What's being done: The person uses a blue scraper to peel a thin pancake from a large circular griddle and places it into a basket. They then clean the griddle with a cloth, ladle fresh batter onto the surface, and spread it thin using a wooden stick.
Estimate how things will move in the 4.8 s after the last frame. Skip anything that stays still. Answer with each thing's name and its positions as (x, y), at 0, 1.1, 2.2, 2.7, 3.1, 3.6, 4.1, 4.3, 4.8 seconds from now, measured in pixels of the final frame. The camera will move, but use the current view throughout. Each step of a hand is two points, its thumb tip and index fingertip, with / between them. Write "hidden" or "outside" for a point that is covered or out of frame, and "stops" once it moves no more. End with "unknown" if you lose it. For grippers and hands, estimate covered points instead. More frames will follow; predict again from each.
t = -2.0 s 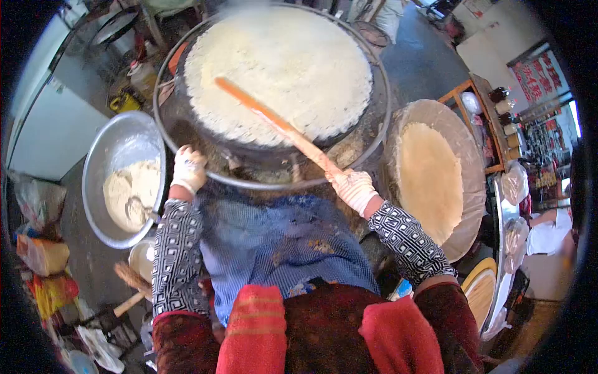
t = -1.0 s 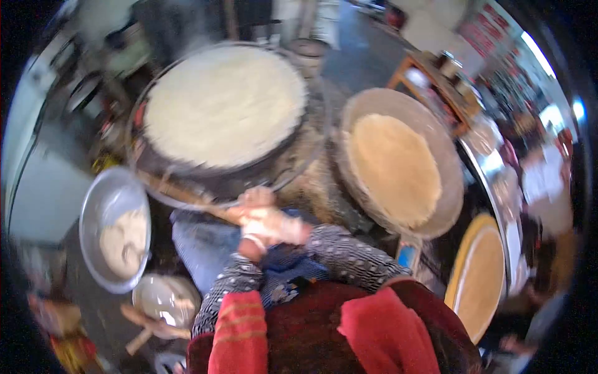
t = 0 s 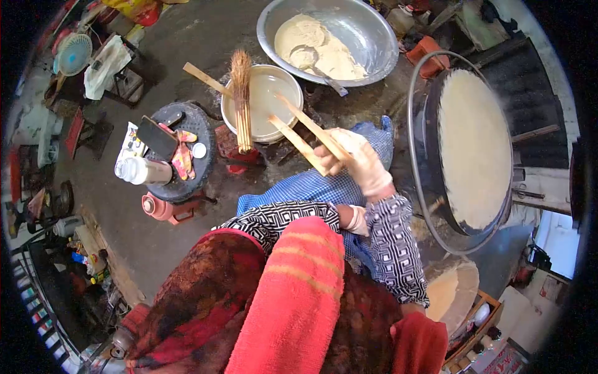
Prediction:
long flat wooden spreading stick: (313, 126) hidden hidden hidden hidden hidden hidden (329, 149) (378, 154)
long flat wooden spreading stick: (299, 145) hidden (482, 282) (478, 249) (462, 223) (452, 151) (477, 205) (416, 135) (293, 141)
large thin pancake: (475, 150) (475, 150) (479, 167) (478, 165) (478, 165) (478, 165) (476, 161) (476, 155) (476, 155)
large round griddle with metal ring: (469, 151) (469, 151) (474, 171) (474, 168) (474, 168) (474, 168) (472, 163) (471, 157) (471, 157)
left hand: (374, 230)/(375, 225) (375, 252)/(376, 249) (422, 214)/(421, 205) (457, 262)/(478, 253) (446, 227)/(466, 212) (435, 127)/(451, 113) (415, 196)/(416, 187) (405, 244)/(414, 239) (374, 247)/(380, 242)
right hand: (335, 139)/(325, 134) (308, 142)/(312, 144) (430, 314)/(433, 296) (433, 289)/(443, 282) (429, 255)/(435, 248) (427, 204)/(435, 196) (446, 244)/(452, 236) (411, 229)/(407, 214) (326, 159)/(339, 127)

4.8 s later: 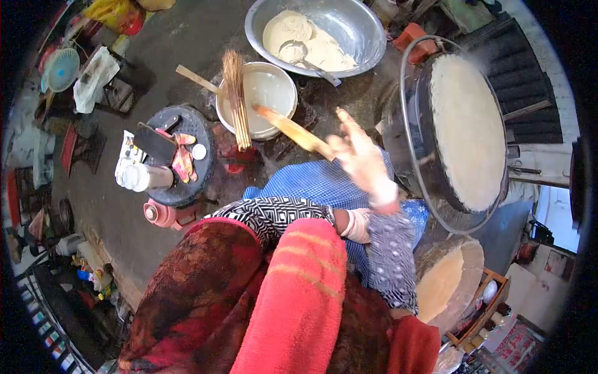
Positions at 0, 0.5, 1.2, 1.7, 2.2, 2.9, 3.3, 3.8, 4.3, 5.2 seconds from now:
long flat wooden spreading stick: (377, 138) (419, 141) (484, 256) (477, 233) (463, 175) (461, 222) (453, 142) (457, 218) (443, 148) (453, 169)
long flat wooden spreading stick: (295, 132) (307, 135) hidden hidden hidden hidden hidden hidden hidden hidden
left hand: (380, 231)/(385, 225) (409, 152)/(408, 152) (413, 185)/(408, 175) (474, 252)/(493, 246) (461, 167)/(471, 155) (460, 220)/(475, 211) (455, 133)/(463, 117) (457, 221)/(474, 205) (441, 117)/(456, 108) (436, 213)/(453, 195)
right hand: (328, 147)/(337, 116) (473, 271)/(467, 251) (450, 283)/(449, 270) (419, 285)/(413, 286) (456, 221)/(450, 212) (439, 253)/(435, 248) (450, 185)/(446, 177) (420, 260)/(419, 257) (425, 201)/(429, 190) (423, 230)/(429, 221)

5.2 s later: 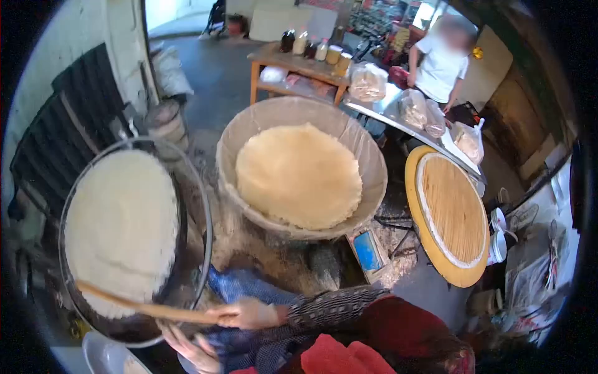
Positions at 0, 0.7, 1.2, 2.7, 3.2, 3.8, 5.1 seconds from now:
long flat wooden spreading stick: (149, 309) (142, 290) (209, 252) (183, 234) (141, 315) (155, 243) outside
left hand: (197, 333)/(170, 322) (126, 289)/(107, 277) (198, 256)/(175, 229) (169, 237)/(150, 216) (121, 316)/(101, 303) (135, 241)/(123, 231) (229, 351)/(225, 353)
right hand: (222, 323)/(210, 312) (181, 306)/(173, 300) (257, 309)/(255, 299) (229, 280)/(226, 274) (179, 318)/(167, 308) (184, 278)/(183, 275) outside

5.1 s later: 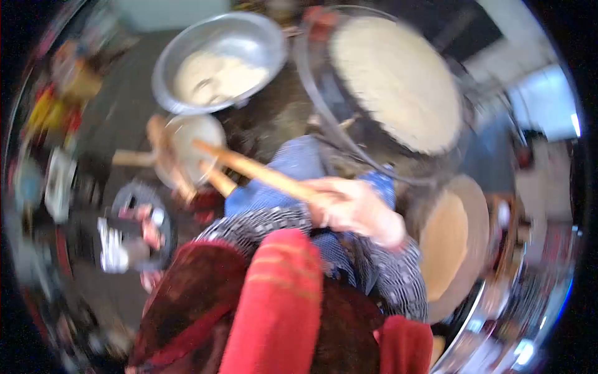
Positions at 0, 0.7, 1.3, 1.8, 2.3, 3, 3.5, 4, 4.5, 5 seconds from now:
long flat wooden spreading stick: (266, 174) hidden hidden hidden hidden (235, 160) stops
blue scraper: (383, 311) (383, 311) (383, 311) (385, 307) (417, 318) (391, 140) (387, 134) (385, 128) (382, 129) (384, 133)
large round griddle with metal ring: (392, 91) (392, 91) (392, 91) (392, 91) (392, 91) (393, 90) (393, 86) (402, 82) (402, 82) (394, 81)
left hand: (322, 197)/(316, 191) (335, 183)/(332, 176) (309, 196)/(320, 181) (384, 258)/(399, 251) (346, 177)/(353, 161) (303, 66)/(318, 62) (310, 102)/(307, 99) (360, 217)/(363, 206) (323, 100)/(323, 97) (302, 106)/(308, 89)
right hand: (318, 212)/(303, 191) (360, 305)/(365, 306) (396, 271)/(400, 270) (373, 302)/(385, 316) (414, 320)/(417, 319) (401, 144)/(402, 135) (398, 137)/(399, 131) (399, 131)/(399, 130) stops

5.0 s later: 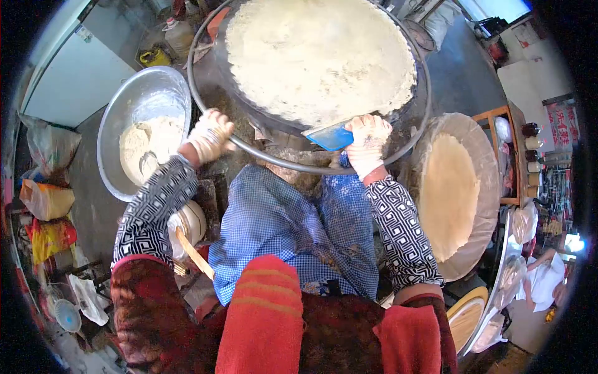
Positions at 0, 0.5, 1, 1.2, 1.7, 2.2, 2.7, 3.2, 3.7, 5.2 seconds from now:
blue scraper: (332, 137) (321, 132) (322, 133) (321, 132) (288, 124) (280, 97) (268, 87) (267, 69) (270, 65) (283, 51)
large thin pancake: (320, 61) (320, 53) (315, 63) (313, 52) (320, 41) (329, 42) (331, 39) (325, 40) (320, 31) (343, 31)
left hand: (231, 151)/(226, 130) (360, 263)/(367, 246) (182, 103)/(180, 92) (204, 135)/(201, 116) (360, 263)/(362, 251) (265, 233)/(265, 213) (204, 122)/(198, 106) (332, 226)/(338, 195) (219, 136)/(219, 123) (346, 254)/(349, 240)
right hand: (346, 130)/(351, 129) (337, 123)/(341, 121) (340, 123)/(343, 121) (339, 121)/(342, 121) (311, 124)/(305, 116) (301, 102)/(297, 95) (293, 94)/(291, 86) (291, 81)/(289, 77) (292, 77)/(291, 69) (301, 61)/(301, 56)

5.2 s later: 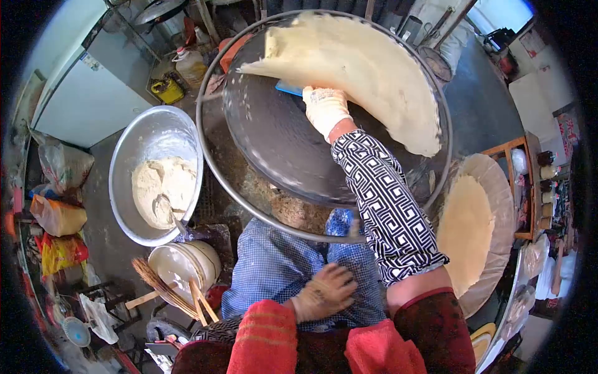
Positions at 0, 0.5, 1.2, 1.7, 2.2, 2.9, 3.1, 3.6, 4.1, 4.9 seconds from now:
blue scraper: (292, 89) (313, 74) (462, 182) (428, 346) (428, 342) (428, 342) (428, 342) (428, 342) (428, 342) hidden
large thin pancake: (355, 67) (361, 75) (343, 93) (343, 93) (343, 93) (336, 88) (338, 90) (361, 100) (489, 212) (463, 238)
large round griddle with metal ring: (329, 108) (329, 108) (329, 108) (329, 108) (342, 102) (330, 100) (331, 103) (339, 106) (339, 101) (339, 101)
left hand: (351, 299)/(355, 285) (285, 269)/(278, 247) (287, 267)/(279, 247) (293, 265)/(288, 245) (264, 166)/(257, 144) (335, 236)/(319, 216) (336, 237)/(323, 220) (280, 219)/(281, 205) (226, 174)/(225, 169) (254, 196)/(252, 195)
right hand: (313, 99)/(313, 94) (314, 89)/(314, 87) (451, 194)/(451, 193) (414, 348)/(425, 348) (427, 296)/(428, 291) (413, 113)/(416, 117) (400, 130)/(403, 127) (426, 156)/(424, 148) (541, 216)/(540, 216) (432, 252)/(433, 253)

